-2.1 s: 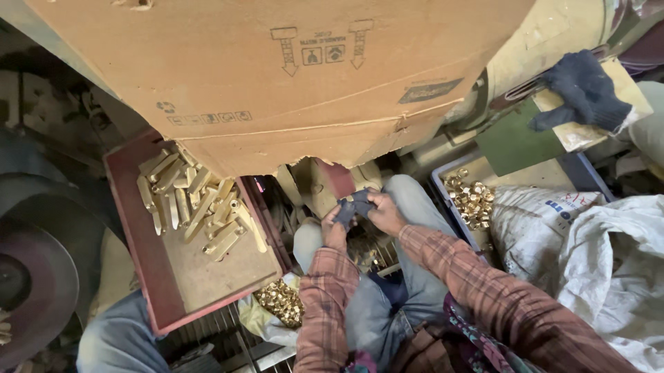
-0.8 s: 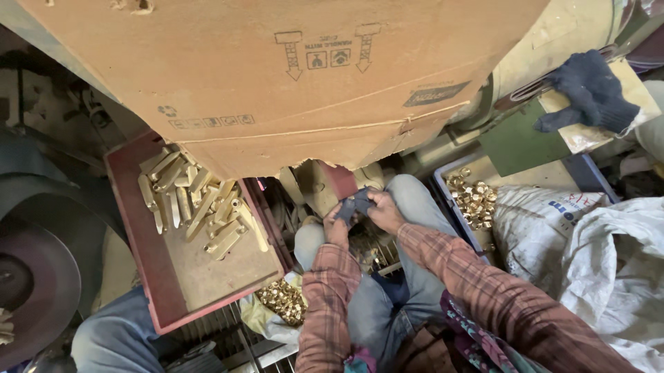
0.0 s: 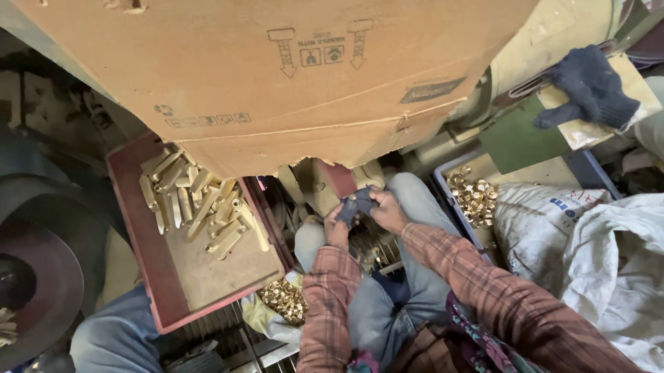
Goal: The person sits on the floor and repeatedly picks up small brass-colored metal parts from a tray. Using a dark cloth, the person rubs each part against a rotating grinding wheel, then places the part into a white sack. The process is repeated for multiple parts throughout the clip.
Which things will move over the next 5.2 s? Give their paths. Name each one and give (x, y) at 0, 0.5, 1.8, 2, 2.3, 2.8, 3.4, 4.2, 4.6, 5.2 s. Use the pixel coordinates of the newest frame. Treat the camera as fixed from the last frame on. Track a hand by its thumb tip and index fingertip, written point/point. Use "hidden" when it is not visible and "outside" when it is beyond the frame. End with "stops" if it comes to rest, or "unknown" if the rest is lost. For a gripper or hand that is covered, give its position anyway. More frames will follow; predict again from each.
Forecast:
small brass nut: (353, 197) (355, 200) (432, 191) hidden hidden hidden hidden hidden hidden hidden
left hand: (349, 209)/(351, 202) (351, 211)/(352, 204) (356, 232)/(357, 215) (371, 244)/(367, 231) (383, 247)/(378, 236) (435, 242)/(450, 231) (439, 246)/(470, 253) (429, 253)/(439, 256) (436, 250)/(445, 255) (431, 245)/(442, 252)
right hand: (369, 209)/(359, 203) (375, 212)/(362, 203) (440, 208)/(437, 196) (484, 210)/(480, 195) (509, 206)/(502, 195) (483, 287)/(460, 289) (470, 306)/(445, 275) (591, 248)/(607, 241) (593, 272)/(609, 250) (593, 251)/(599, 236)

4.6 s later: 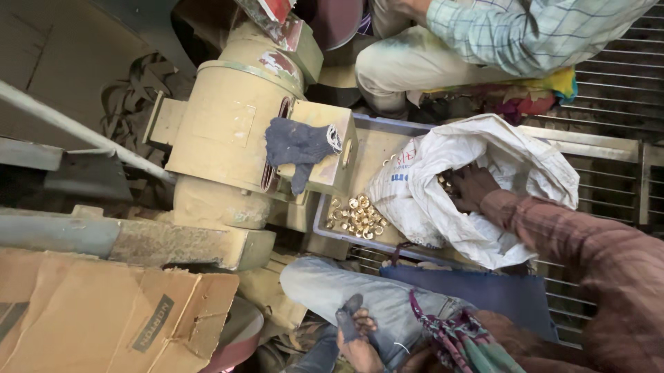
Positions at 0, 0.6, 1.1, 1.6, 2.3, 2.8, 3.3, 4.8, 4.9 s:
handful of brass nuts: hidden hidden hidden hidden hidden (465, 200) outside outside outside
small brass nut: hidden hidden hidden hidden hidden hidden hidden outside (295, 357)
left hand: (344, 313)/(359, 301) (340, 311)/(356, 300) (357, 314)/(356, 300) (343, 317)/(351, 307) (349, 314)/(356, 304) (340, 323)/(350, 305) (340, 357)/(356, 336) (326, 361)/(344, 347) (326, 363)/(343, 351)
right hand: (455, 201)/(448, 176) (442, 186)/(434, 172) (412, 192)/(409, 179) (428, 189)/(428, 180) (466, 171)/(456, 173) (481, 191)/(465, 183) outside/(361, 371) (322, 359)/(291, 352) (308, 354)/(286, 340)

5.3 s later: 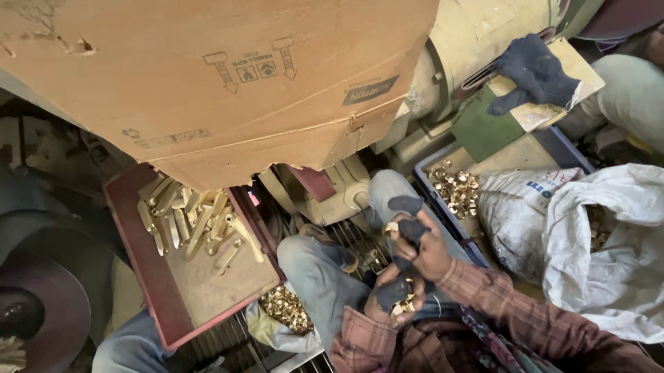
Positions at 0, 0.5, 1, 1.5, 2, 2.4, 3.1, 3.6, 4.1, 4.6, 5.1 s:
handful of brass nuts: (404, 303) (388, 295) (372, 282) (349, 258) (339, 234) (341, 229) (337, 236) (338, 228) (337, 237) (338, 227) (337, 235)
small brass nut: (391, 229) (374, 256) (367, 247) (346, 224) (334, 201) stops
left hand: (399, 276)/(412, 254) (387, 273)/(399, 267) (369, 259)/(372, 244) (344, 234)/(348, 224) (335, 214)/(335, 206) (333, 213)/(333, 205) (332, 214)/(334, 208) (330, 209)/(334, 203) (332, 217)/(333, 207) (332, 212)/(334, 205) (332, 219)/(334, 208)
right hand: (410, 224)/(396, 205) (405, 260)/(372, 237) (382, 258)/(378, 246) (359, 231)/(352, 223) (357, 213)/(340, 204) (351, 210)/(340, 204) (357, 215)/(340, 207) (352, 208)/(340, 202) (353, 211)/(341, 206) (347, 208)/(337, 202) (348, 207)/(340, 204)

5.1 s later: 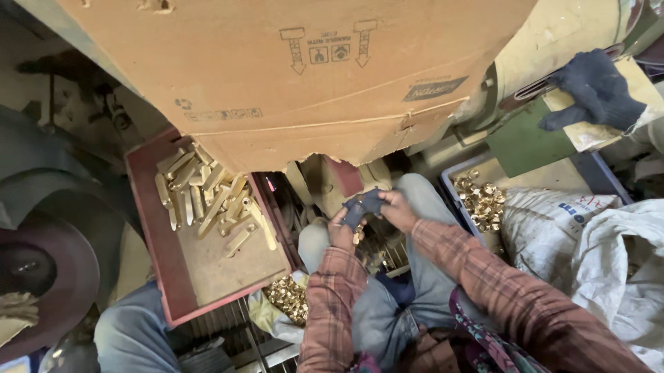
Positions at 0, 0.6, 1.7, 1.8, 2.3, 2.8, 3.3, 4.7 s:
handful of brass nuts: (358, 234) (361, 227) (360, 226) (361, 225) (359, 235) (360, 226) (372, 256) (377, 261)
small brass nut: (360, 199) (359, 197) (357, 196) (358, 197) (362, 201) (359, 198) (427, 189) hidden
left hand: (354, 217)/(358, 207) (355, 210)/(358, 202) (354, 205)/(359, 201) (354, 204)/(359, 200) (355, 212)/(357, 206) (353, 207)/(358, 202) (363, 235)/(373, 230) (364, 237)/(382, 238)
right hand: (373, 208)/(366, 204) (377, 209)/(365, 202) (375, 207)/(364, 200) (376, 208)/(365, 201) (378, 213)/(368, 205) (374, 208)/(363, 201) (440, 205)/(438, 197) (409, 254)/(395, 236)

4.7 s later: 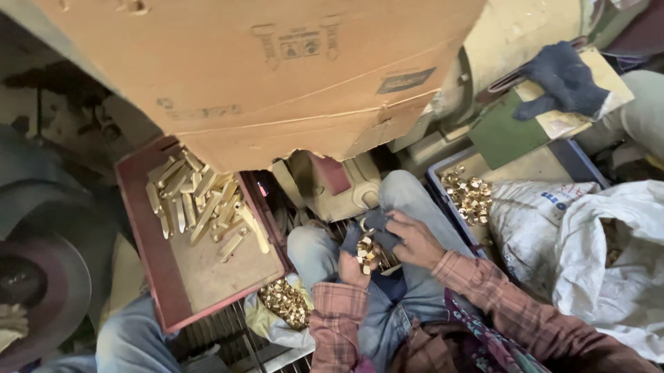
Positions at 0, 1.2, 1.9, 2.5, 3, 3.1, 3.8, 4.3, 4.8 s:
handful of brass nuts: (366, 255) (349, 229) (345, 233) (349, 228) (347, 235) (345, 235) (348, 225) (347, 233) (348, 223)
small brass nut: (369, 232) (346, 195) (349, 199) (347, 196) (348, 199) (350, 200) (347, 195) (348, 199) (345, 194)
left hand: (352, 232)/(369, 233) (346, 209)/(345, 202) (346, 213)/(348, 206) (343, 213)/(345, 202) (343, 216)/(345, 204) (342, 214)/(345, 205) (342, 208)/(345, 200) (344, 207)/(348, 205) (342, 201)/(347, 200)
right hand: (395, 244)/(381, 228) (365, 208)/(351, 199) (367, 210)/(354, 201) (364, 207)/(353, 199) (364, 209)/(353, 203) (363, 211)/(353, 203) (364, 207)/(353, 200) (365, 211)/(357, 204) (361, 207)/(348, 199)

